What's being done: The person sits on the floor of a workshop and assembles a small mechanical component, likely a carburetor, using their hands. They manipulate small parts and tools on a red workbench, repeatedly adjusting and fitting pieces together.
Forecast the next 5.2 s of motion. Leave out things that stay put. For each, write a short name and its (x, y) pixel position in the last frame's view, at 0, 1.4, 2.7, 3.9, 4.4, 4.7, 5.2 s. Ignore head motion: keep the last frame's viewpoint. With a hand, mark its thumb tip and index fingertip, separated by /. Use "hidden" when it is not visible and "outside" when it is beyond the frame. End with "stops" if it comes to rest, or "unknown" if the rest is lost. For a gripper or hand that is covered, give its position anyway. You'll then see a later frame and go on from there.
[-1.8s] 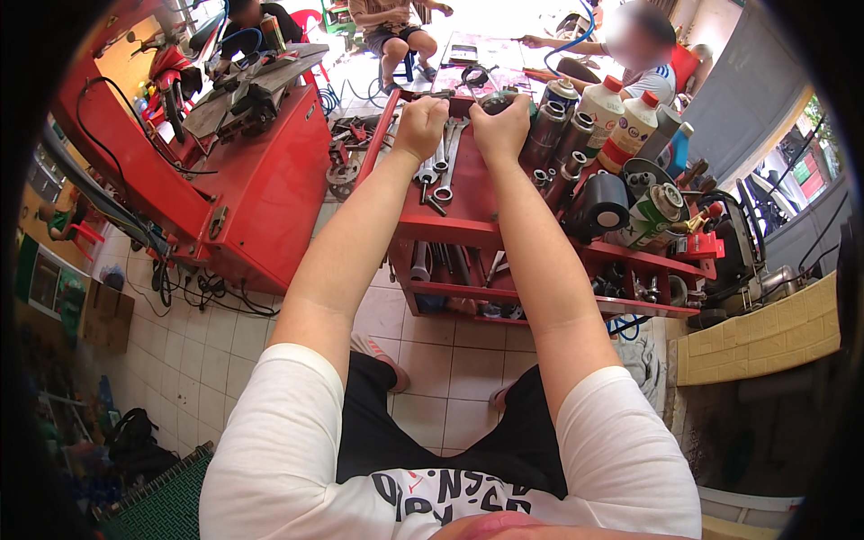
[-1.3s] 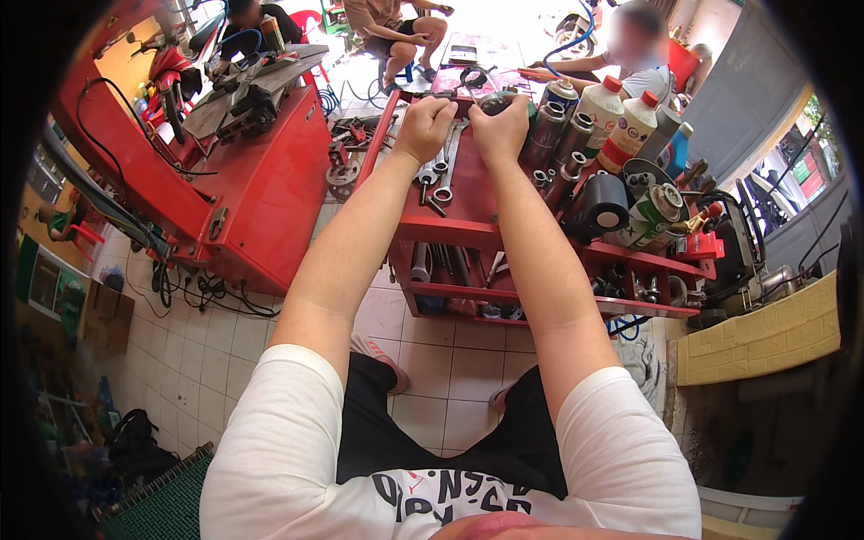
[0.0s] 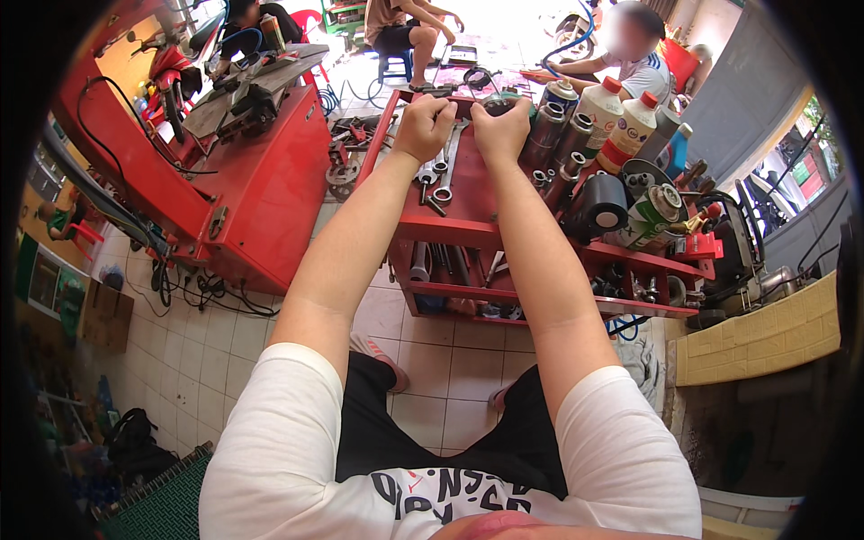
black and silver mechanical assembly with two rings joined by rods: (489, 94) (484, 95) (481, 97) (474, 103) (453, 105) stops
left hand: (455, 106)/(448, 116) (463, 118)/(455, 122) (470, 134)/(464, 133) (475, 163)/(466, 162) (474, 164)/(462, 161) (467, 172)/(456, 167) (467, 187)/(448, 179)
right hand: (476, 104)/(510, 102) (474, 105)/(507, 102) (473, 107)/(504, 103) (470, 115)/(497, 104) (450, 117)/(473, 111) stops

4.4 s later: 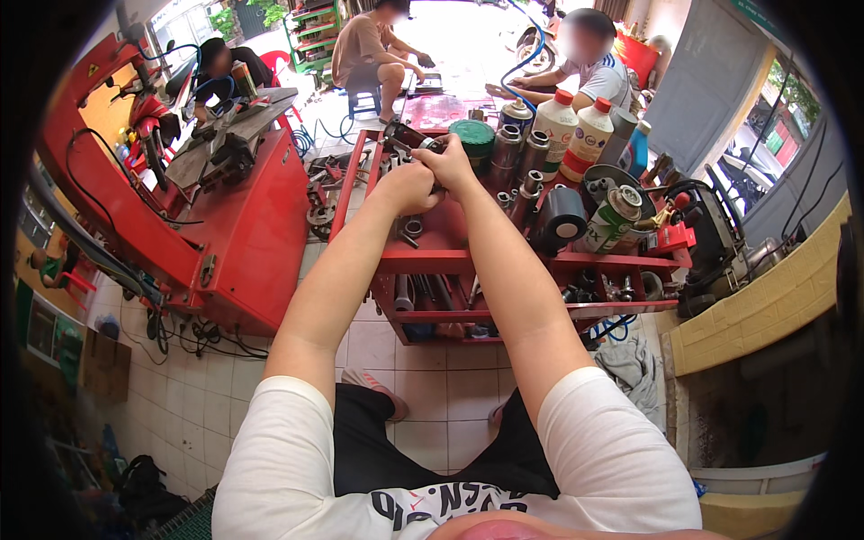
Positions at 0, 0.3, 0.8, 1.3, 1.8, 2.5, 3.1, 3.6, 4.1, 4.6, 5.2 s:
black and silver mechanical assembly with two rings joined by rods: (416, 139) (415, 142) (417, 145) (408, 148) (433, 138) (463, 175) (469, 176) (457, 185) (410, 376) stops
small silver bolt: hidden hidden hidden hidden hidden hidden hidden (348, 251) (374, 344) (381, 346) (382, 353)
left hand: (441, 194)/(430, 192) (436, 202)/(424, 199) (436, 217)/(418, 211) (426, 222)/(420, 212) (394, 207)/(394, 187) (399, 224)/(386, 211) (397, 226)/(385, 211) (343, 256)/(345, 249) (379, 350)/(373, 334) (386, 354)/(380, 341) (384, 363)/(376, 342)
right hand: (414, 152)/(436, 142) (413, 155)/(437, 142) (415, 155)/(439, 145) (408, 159)/(432, 147) (430, 148)/(459, 140) (455, 185)/(485, 183) (457, 183)/(483, 181) (451, 206)/(476, 195) (424, 391)/(439, 364) stops

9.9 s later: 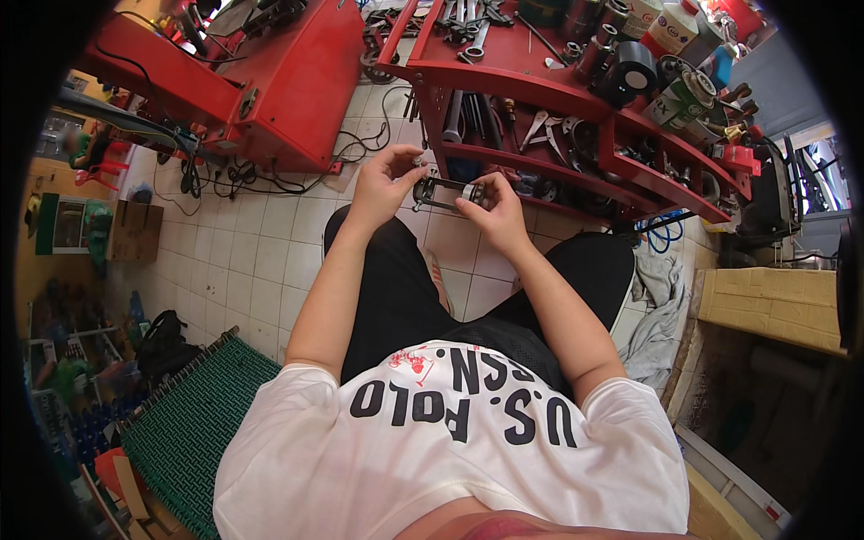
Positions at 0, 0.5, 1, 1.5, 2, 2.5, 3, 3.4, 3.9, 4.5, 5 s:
left hand: (425, 172)/(419, 155) (423, 174)/(419, 155) (425, 176)/(416, 153) (427, 175)/(417, 146) stops

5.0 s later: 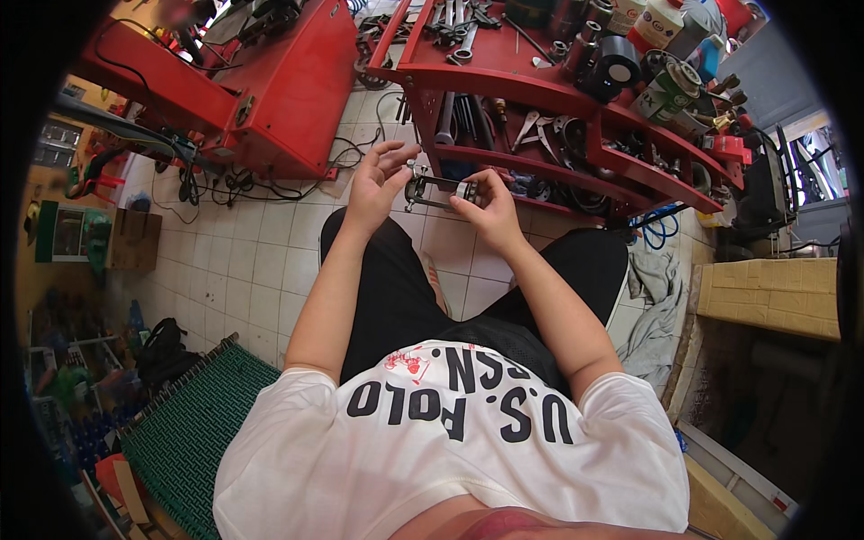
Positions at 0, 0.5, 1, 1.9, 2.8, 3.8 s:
black and silver mechanical assembly with two rings joined by rods: (439, 192) (439, 194) (437, 196) (438, 191) (440, 191) (432, 11)
left hand: (417, 174)/(403, 145) (411, 170)/(396, 147) (409, 172)/(397, 145) (408, 167)/(392, 138) (413, 166)/(397, 138) outside
right hand: (455, 201)/(464, 184) (452, 202)/(463, 185) (451, 202)/(462, 186) (453, 199)/(463, 182) (455, 197)/(463, 183) (455, 8)/(470, 3)

